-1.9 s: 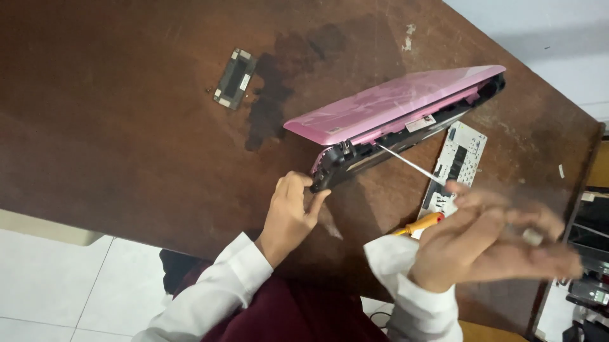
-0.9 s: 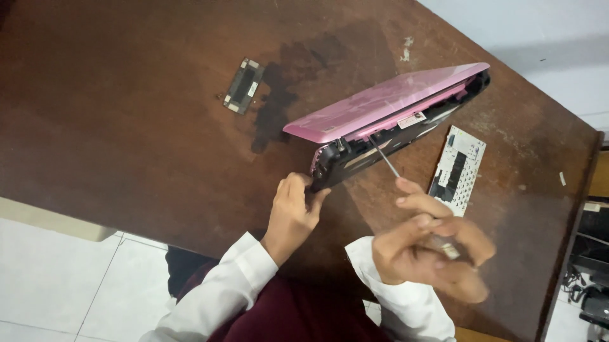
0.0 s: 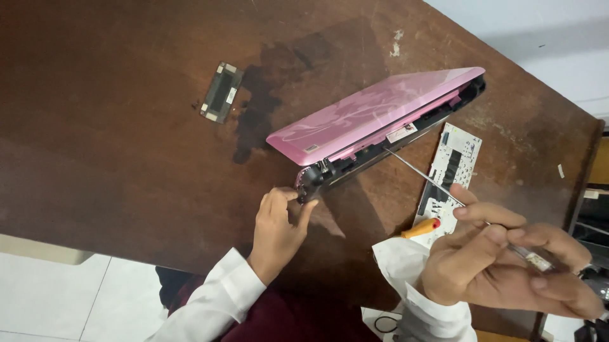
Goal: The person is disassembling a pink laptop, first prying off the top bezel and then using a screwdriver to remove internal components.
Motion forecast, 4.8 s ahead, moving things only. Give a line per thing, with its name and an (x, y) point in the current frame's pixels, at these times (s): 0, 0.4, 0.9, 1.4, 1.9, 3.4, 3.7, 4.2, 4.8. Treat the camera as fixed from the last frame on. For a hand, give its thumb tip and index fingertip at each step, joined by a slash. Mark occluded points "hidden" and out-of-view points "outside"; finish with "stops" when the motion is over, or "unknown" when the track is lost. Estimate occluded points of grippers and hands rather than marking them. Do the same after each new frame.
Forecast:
pink laptop: (376, 123) (378, 126) (380, 124) (380, 128) (421, 184) (380, 169) (368, 158) (388, 160) (350, 157)
pink palm rest bezel: hidden hidden hidden hidden (392, 266) (351, 193) (340, 177) (347, 183) (338, 178)
screwdriver with clear and blue handle: (468, 207) (492, 223) (392, 184) stops
left hand: (315, 203)/(296, 198) (316, 206)/(298, 200) (298, 209)/(303, 195) (286, 226)/(299, 209) (300, 180)/(269, 119) (421, 165)/(410, 147) (430, 102)/(415, 101) (437, 91)/(411, 97) (369, 256)/(389, 199)
right hand: (507, 212)/(542, 266) (466, 227)/(472, 201) (375, 203)/(378, 196) (299, 182)/(344, 175) (486, 255)/(501, 193) (362, 234)/(356, 234) (348, 238)/(340, 227) (400, 207)/(417, 196) (406, 194)/(403, 200)

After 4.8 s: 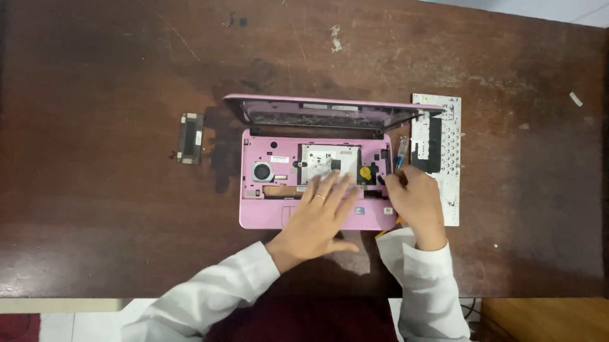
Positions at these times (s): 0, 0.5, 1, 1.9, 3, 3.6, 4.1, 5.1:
pink laptop: (319, 160) (320, 152) (321, 138) (322, 135) (314, 132) (321, 125) (319, 129) (313, 128)
pink palm rest bezel: (316, 182) (316, 184) (316, 186) (320, 188) (314, 185) (327, 181) (339, 169) (278, 167)
left hand: (359, 250)/(359, 189) (340, 225)/(359, 186) (344, 233)/(354, 188) (344, 230)/(358, 180) (344, 223)/(354, 176) (352, 224)/(362, 177) (326, 221)/(325, 161) (256, 179)/(257, 150)
right hand: (389, 179)/(391, 184) (418, 94)/(415, 98) (434, 131)/(427, 148) (370, 200)/(392, 187) (366, 185)/(383, 168) (334, 183)/(349, 155) (318, 189)/(328, 156) (353, 187)/(356, 179)

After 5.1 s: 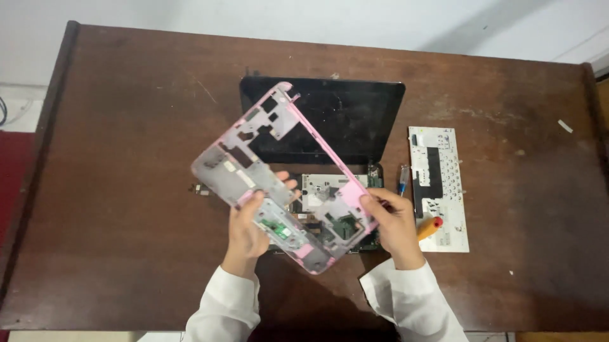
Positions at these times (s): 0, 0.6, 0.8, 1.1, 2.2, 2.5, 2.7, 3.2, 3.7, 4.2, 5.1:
pink palm rest bezel: (284, 185) (365, 180) (352, 227) (324, 210) (309, 190) stops
orange screwdriver with red cap: (425, 230) (425, 230) (425, 230) (425, 230) (401, 221) (414, 207) (410, 197) (373, 200) (363, 206) (356, 211) (347, 204)
left hand: (263, 194)/(265, 169) (316, 216)/(307, 217) (272, 203)/(281, 173) (259, 179)/(252, 152) (258, 165)/(253, 143) (252, 166)/(251, 147) (255, 168)/(253, 149) (326, 238)/(331, 210) stops
right hand: (354, 200)/(356, 192) (467, 172)/(456, 182) (427, 180)/(419, 195) (424, 167)/(400, 178) (404, 203)/(434, 193) (432, 195)/(440, 179) (428, 195)/(454, 181) (375, 210)/(402, 197) (365, 215)/(391, 211) (362, 220)/(380, 218) (354, 217)/(366, 204)

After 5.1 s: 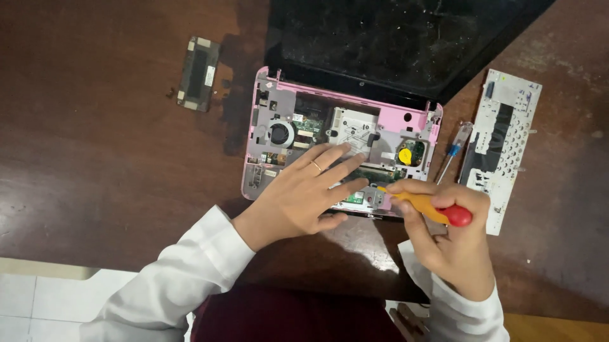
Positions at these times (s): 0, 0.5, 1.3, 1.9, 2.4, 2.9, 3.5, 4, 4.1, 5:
orange screwdriver with red cap: (425, 205) (443, 200) (443, 202) (452, 197) (454, 200) (451, 200) (425, 208) (446, 210) (447, 210) (454, 206)
left hand: (347, 219)/(364, 181) (355, 217)/(368, 183) (374, 199)/(379, 182) (369, 198)/(375, 180) (367, 198)/(377, 180) (365, 194)/(376, 179) (369, 189)/(376, 183) (364, 194)/(379, 186) (363, 193)/(379, 186) (368, 191)/(369, 181)
right hand: (405, 208)/(437, 200) (470, 211)/(466, 203) (461, 223)/(457, 208) (483, 210)/(475, 198) (494, 248)/(461, 193) (442, 201)/(462, 188) (441, 230)/(455, 246) (460, 221)/(457, 218) (456, 261)/(450, 198) (471, 222)/(470, 201)

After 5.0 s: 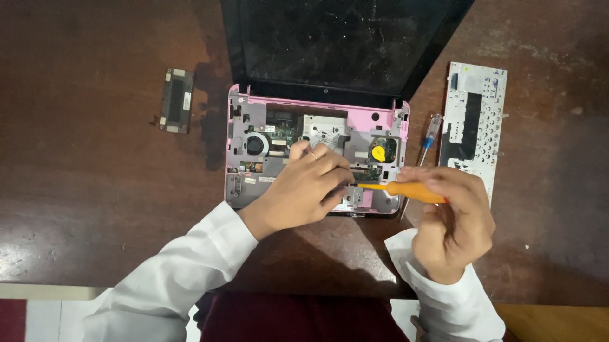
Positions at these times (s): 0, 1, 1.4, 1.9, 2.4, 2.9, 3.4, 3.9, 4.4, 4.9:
orange screwdriver with red cap: (406, 190) (421, 216) (428, 233) (417, 229) (411, 226) (408, 222) (394, 210) (394, 203) (388, 207) (393, 209)
left hand: (347, 190)/(348, 181) (262, 186)/(261, 195) (267, 194)/(256, 180) (269, 212)/(267, 166) (270, 209)/(268, 165) (269, 208)/(266, 163) (274, 209)/(265, 164) (271, 207)/(264, 164) (348, 235)/(354, 183) (363, 220)/(366, 187)
right hand: (435, 206)/(426, 185) (430, 230)/(479, 226) (413, 217)/(471, 245) (402, 219)/(456, 245) (394, 219)/(447, 242) (387, 206)/(447, 230) (385, 219)/(410, 209) (425, 221)/(421, 219) (434, 228)/(410, 216) (402, 238)/(408, 229)

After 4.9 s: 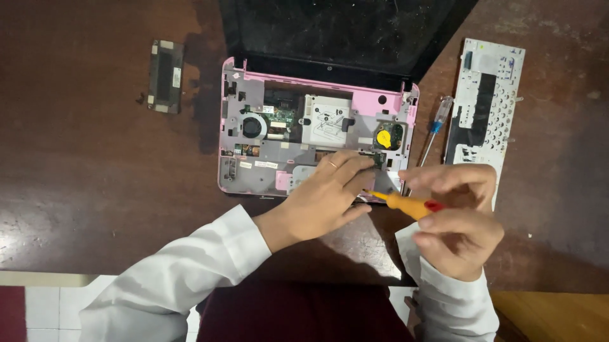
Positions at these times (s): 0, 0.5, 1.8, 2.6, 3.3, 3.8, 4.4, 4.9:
orange screwdriver with red cap: (405, 203) (406, 201) (424, 188) (402, 216) (420, 214) (438, 221) (459, 232) (428, 220)
left hand: (369, 211)/(373, 176) (369, 209)/(370, 182) (366, 204)/(375, 181) (367, 200)/(368, 184) (358, 197)/(371, 182) (362, 193)/(370, 179) (372, 176)/(365, 171) (352, 193)/(364, 169)
right hand: (415, 235)/(422, 225) (429, 217)/(430, 200) (434, 193)/(456, 170) (419, 233)/(414, 236) (413, 220)/(433, 199) (452, 244)/(474, 256) (471, 245)/(507, 244) (430, 229)/(473, 220)

